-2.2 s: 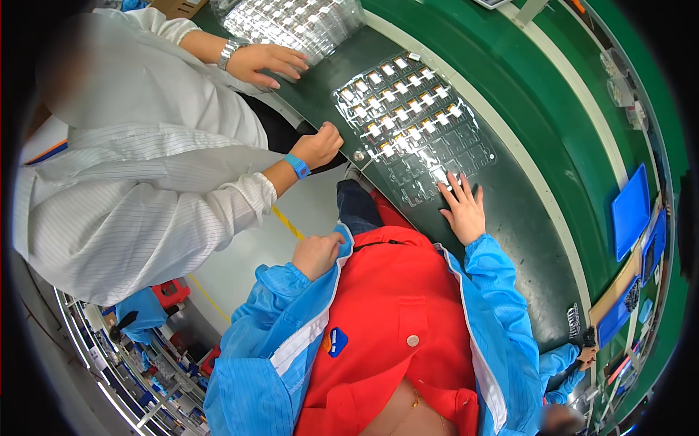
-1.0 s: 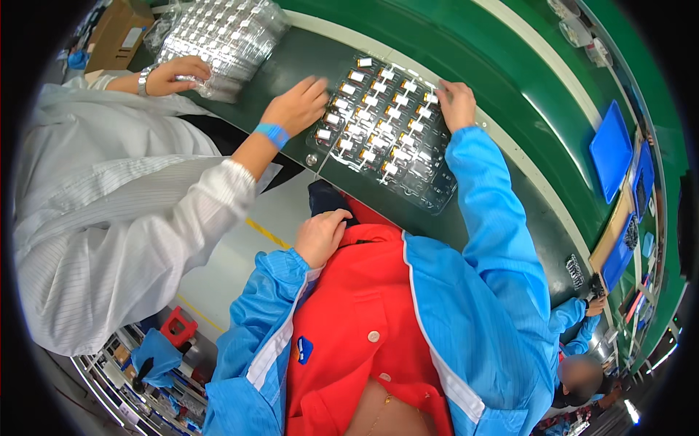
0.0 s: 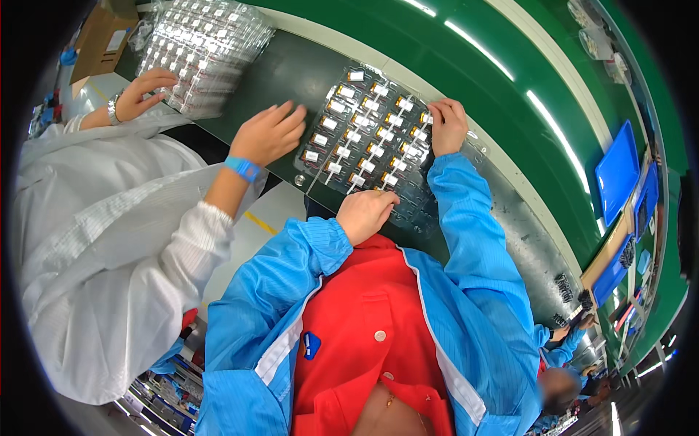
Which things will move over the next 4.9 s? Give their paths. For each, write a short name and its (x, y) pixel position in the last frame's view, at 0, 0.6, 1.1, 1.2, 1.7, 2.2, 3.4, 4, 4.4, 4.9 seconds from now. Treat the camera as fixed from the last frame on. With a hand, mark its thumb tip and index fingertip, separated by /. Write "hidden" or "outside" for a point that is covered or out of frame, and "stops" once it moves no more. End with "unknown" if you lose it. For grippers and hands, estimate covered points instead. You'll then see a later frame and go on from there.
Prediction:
white tape strip: (407, 152) (407, 152) (407, 152) (407, 152) (407, 152) (432, 121) stops
left hand: (391, 207)/(395, 202) (395, 198)/(399, 195) (398, 197)/(402, 193) (397, 198)/(401, 194) (407, 181)/(414, 166) (429, 157)/(438, 129) (434, 162)/(440, 134) (435, 185)/(442, 145) stops
right hand: (432, 107)/(434, 106) (433, 108)/(435, 105) (433, 104)/(436, 103) (433, 105)/(435, 104) (439, 111)/(441, 106) (434, 113)/(435, 109) (440, 119)/(441, 111) (439, 126)/(438, 116) stops

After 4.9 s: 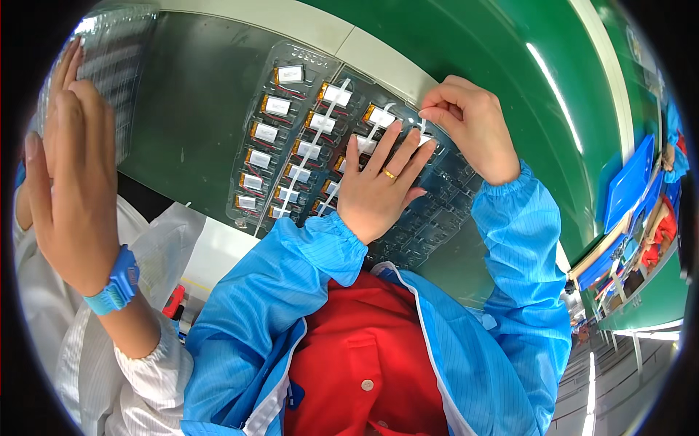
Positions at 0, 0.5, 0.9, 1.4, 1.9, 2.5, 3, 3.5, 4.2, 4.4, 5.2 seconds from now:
white tape strip: (423, 129) (422, 136) (420, 158) (401, 182) (419, 196) (401, 206) (412, 217) (402, 231) (418, 231) (406, 261) (406, 284)
left hand: (415, 193)/(433, 148) (420, 181)/(431, 138) (420, 170)/(430, 129) (423, 161)/(436, 122) (425, 165)/(441, 125) (418, 162)/(433, 128) (419, 163)/(434, 130) (414, 171)/(429, 138) (410, 181)/(422, 151) (412, 180)/(424, 152) unknown
right hand: (429, 112)/(432, 107) (441, 127)/(442, 123) (445, 139)/(446, 137) (425, 176)/(421, 180) (447, 173)/(435, 173) (431, 183)/(423, 186) (445, 187)/(438, 189) (435, 199)/(432, 204) (473, 189)/(464, 189) (454, 213)/(450, 219) (468, 233)/(462, 237)

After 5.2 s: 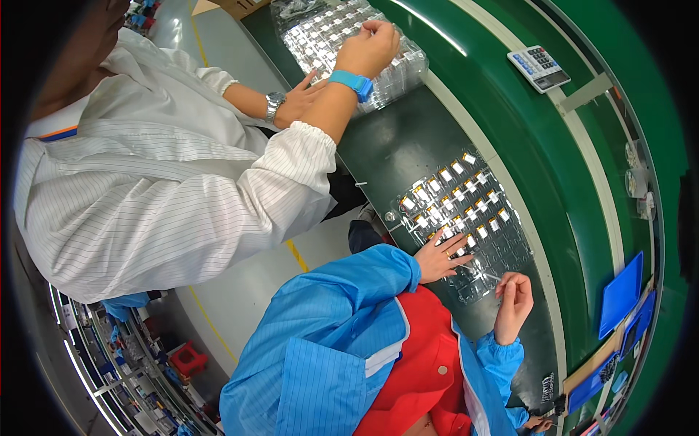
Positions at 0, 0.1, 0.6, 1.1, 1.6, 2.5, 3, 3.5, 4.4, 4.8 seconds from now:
white tape strip: (484, 274) (479, 280) (524, 301) (494, 342) (450, 346) (463, 319) hidden hidden hidden hidden
white tape strip: (464, 219) (464, 219) (464, 219) (464, 219) (464, 219) (464, 219) (464, 219) (497, 178) (487, 195) (484, 196)
right hand: (511, 281)/(507, 283) (503, 290)/(500, 294) (552, 330)/(548, 329) (512, 371)/(515, 368) (464, 381)/(476, 378) (467, 317)/(492, 313) (501, 198)/(507, 192) (493, 188)/(495, 186) (483, 207)/(482, 206) (500, 213)/(497, 211)

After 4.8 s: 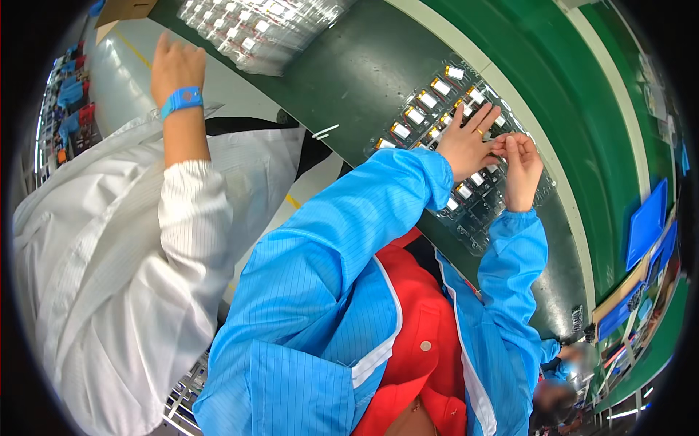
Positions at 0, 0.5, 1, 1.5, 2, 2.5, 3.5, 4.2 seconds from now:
white tape strip: (488, 142) (487, 170) (487, 191) (479, 207) (478, 223) (456, 240) (556, 279) (494, 268)
left hand: (494, 162)/(499, 139) (488, 176)/(496, 146) (491, 180)/(504, 153) (478, 186)/(489, 155) (473, 188)/(489, 163) (463, 188)/(474, 158) (444, 176)/(461, 156) (425, 161)/(444, 133)
right hand: (507, 139)/(504, 136) (500, 160)/(499, 159) (502, 179)/(502, 178) (496, 185)/(497, 186) (505, 192)/(504, 193) (477, 222)/(479, 222) (579, 316)/(580, 312) (494, 262)/(498, 256)

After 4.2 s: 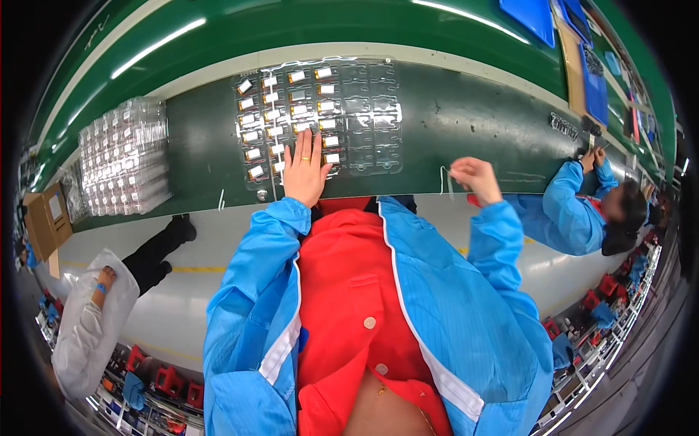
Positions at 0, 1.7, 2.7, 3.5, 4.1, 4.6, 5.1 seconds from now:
short white tape scraps: (222, 201) (254, 184) (246, 194) (463, 173) (451, 160) (471, 173) (453, 149)
left hand: (329, 165)/(318, 134) (269, 181)/(265, 181) (235, 187)/(235, 182) (235, 156)/(239, 150) (237, 136)/(242, 129) (237, 147)/(241, 142) (242, 151)/(246, 144)
right hand: (454, 179)/(453, 171) (382, 161)/(365, 144) (250, 206)/(250, 214) (451, 180)/(469, 160) (464, 162)/(467, 162) (432, 146)/(461, 144) (466, 158)/(486, 158)

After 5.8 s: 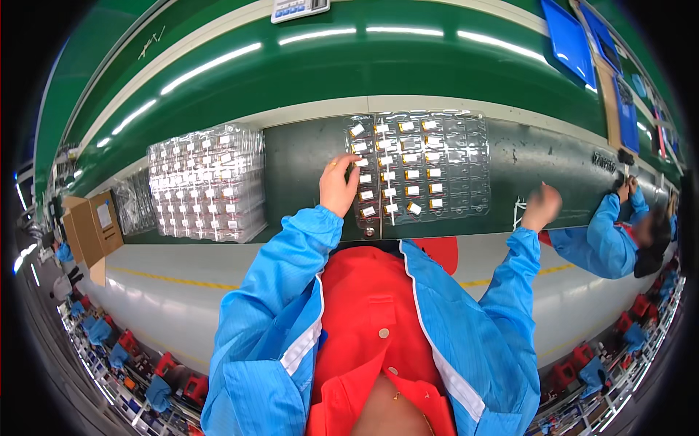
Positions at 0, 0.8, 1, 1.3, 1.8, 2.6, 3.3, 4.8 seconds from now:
white tape strip: (387, 172) (387, 172) (387, 172) (388, 181) (387, 135) (379, 146) (377, 162) (383, 229)
left hand: (358, 169)/(359, 158) (387, 142)/(387, 122) (387, 140)/(388, 122) (388, 140)/(390, 123) (413, 167)/(402, 140) (406, 166)/(398, 139) (413, 183)/(409, 156) (410, 205)/(417, 181)
right hand: (535, 192)/(541, 182) (395, 131)/(395, 127) (397, 132)/(398, 129) (401, 141)/(403, 137) (403, 133)/(400, 128) (396, 146)/(396, 143) (406, 151)/(408, 148) (436, 223)/(433, 221)

